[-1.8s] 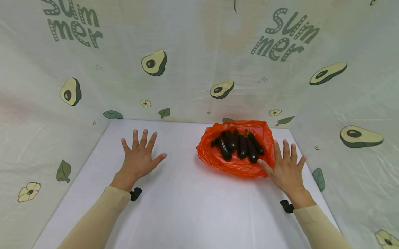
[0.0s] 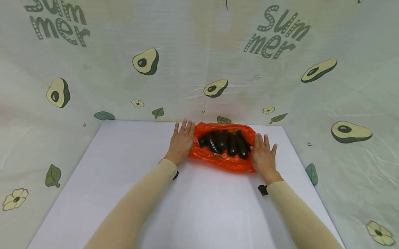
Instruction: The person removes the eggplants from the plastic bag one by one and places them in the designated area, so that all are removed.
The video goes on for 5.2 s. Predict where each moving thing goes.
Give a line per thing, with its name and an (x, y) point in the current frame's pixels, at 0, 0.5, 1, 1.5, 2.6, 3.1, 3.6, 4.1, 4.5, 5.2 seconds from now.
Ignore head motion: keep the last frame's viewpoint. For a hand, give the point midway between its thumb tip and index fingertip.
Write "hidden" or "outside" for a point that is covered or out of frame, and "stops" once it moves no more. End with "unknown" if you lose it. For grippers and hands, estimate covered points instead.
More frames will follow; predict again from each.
orange plastic bag: (222, 147) (201, 149) (186, 151) (186, 152) (188, 151) (189, 150) (191, 149) stops
dark purple eggplant with green stem: (219, 140) (198, 142) (184, 145) (183, 147) (185, 146) (185, 145) (185, 144) stops
dark purple eggplant with green stem: (212, 145) (191, 146) (176, 150) (176, 154) (177, 152) (176, 151) (174, 151) (173, 151) (173, 151) (169, 147)
dark purple eggplant with green stem: (232, 144) (212, 145) (199, 147) (198, 147) (199, 146) (198, 146) (198, 146) (198, 146) (198, 146) hidden
left hand: (193, 129) (169, 132) (151, 138) (155, 149) (163, 142) (159, 140) (161, 140) (163, 137) stops
right hand: (257, 140) (235, 141) (218, 142) (219, 139) unknown

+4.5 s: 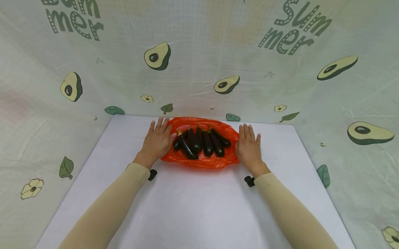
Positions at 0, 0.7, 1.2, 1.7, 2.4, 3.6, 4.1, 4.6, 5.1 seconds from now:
dark purple eggplant with green stem: (194, 142) (193, 140) (192, 138) (191, 137) (198, 137) (203, 140) (207, 137) (213, 135) (216, 131)
dark purple eggplant with green stem: (188, 148) (197, 144) stops
right hand: (241, 134) (199, 133) (188, 135) (194, 136) (204, 143) (206, 143) (208, 138) (212, 134) (217, 131)

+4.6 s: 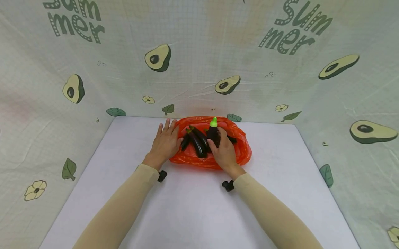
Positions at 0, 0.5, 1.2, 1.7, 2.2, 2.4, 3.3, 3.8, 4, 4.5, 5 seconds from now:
dark purple eggplant with green stem: (214, 136) (217, 132) (236, 132) (256, 134) (261, 137) (259, 140) (253, 143) stops
right hand: (213, 135) (218, 132) (241, 128) (262, 125) (266, 128) (262, 132) (254, 136) (254, 138) (255, 138) (257, 136) (257, 127)

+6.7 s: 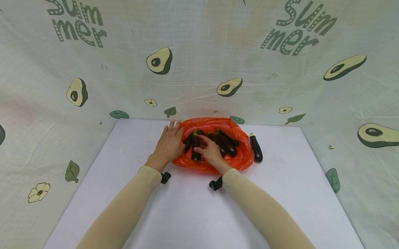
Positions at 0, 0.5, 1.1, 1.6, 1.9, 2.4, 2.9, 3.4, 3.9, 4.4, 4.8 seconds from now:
dark purple eggplant with green stem: (196, 147) (197, 145) (203, 145) (208, 143) (211, 142) (217, 141) (226, 142) (238, 143) (257, 138) (269, 137) (270, 141)
right hand: (197, 142) (198, 146) (205, 142) (210, 139) (213, 136) (221, 136) (230, 136) (242, 135) (264, 130) (275, 129) (275, 134)

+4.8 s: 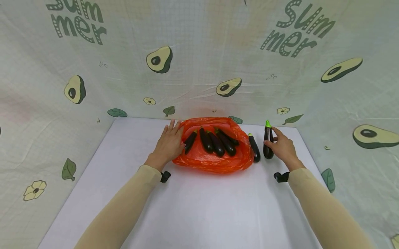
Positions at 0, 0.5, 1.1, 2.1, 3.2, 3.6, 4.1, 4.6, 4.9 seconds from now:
dark purple eggplant with green stem: (268, 141) (266, 144) (264, 145) stops
right hand: (273, 134) (270, 139) (267, 142) (270, 138) (235, 127) (216, 132) (215, 136) (215, 143) (211, 141)

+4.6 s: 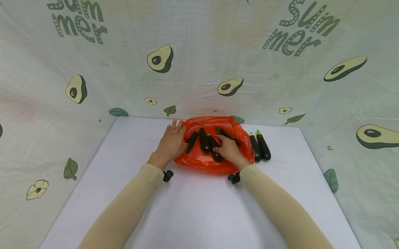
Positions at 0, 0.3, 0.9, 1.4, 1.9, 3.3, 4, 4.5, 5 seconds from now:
dark purple eggplant with green stem: (215, 148) (213, 147) (216, 145) (219, 144) (221, 142) (241, 135) (252, 136) (259, 136) (274, 135)
right hand: (216, 142) (213, 141) (218, 142) (221, 141) (224, 137) (245, 129) (258, 128) (265, 129) (279, 127)

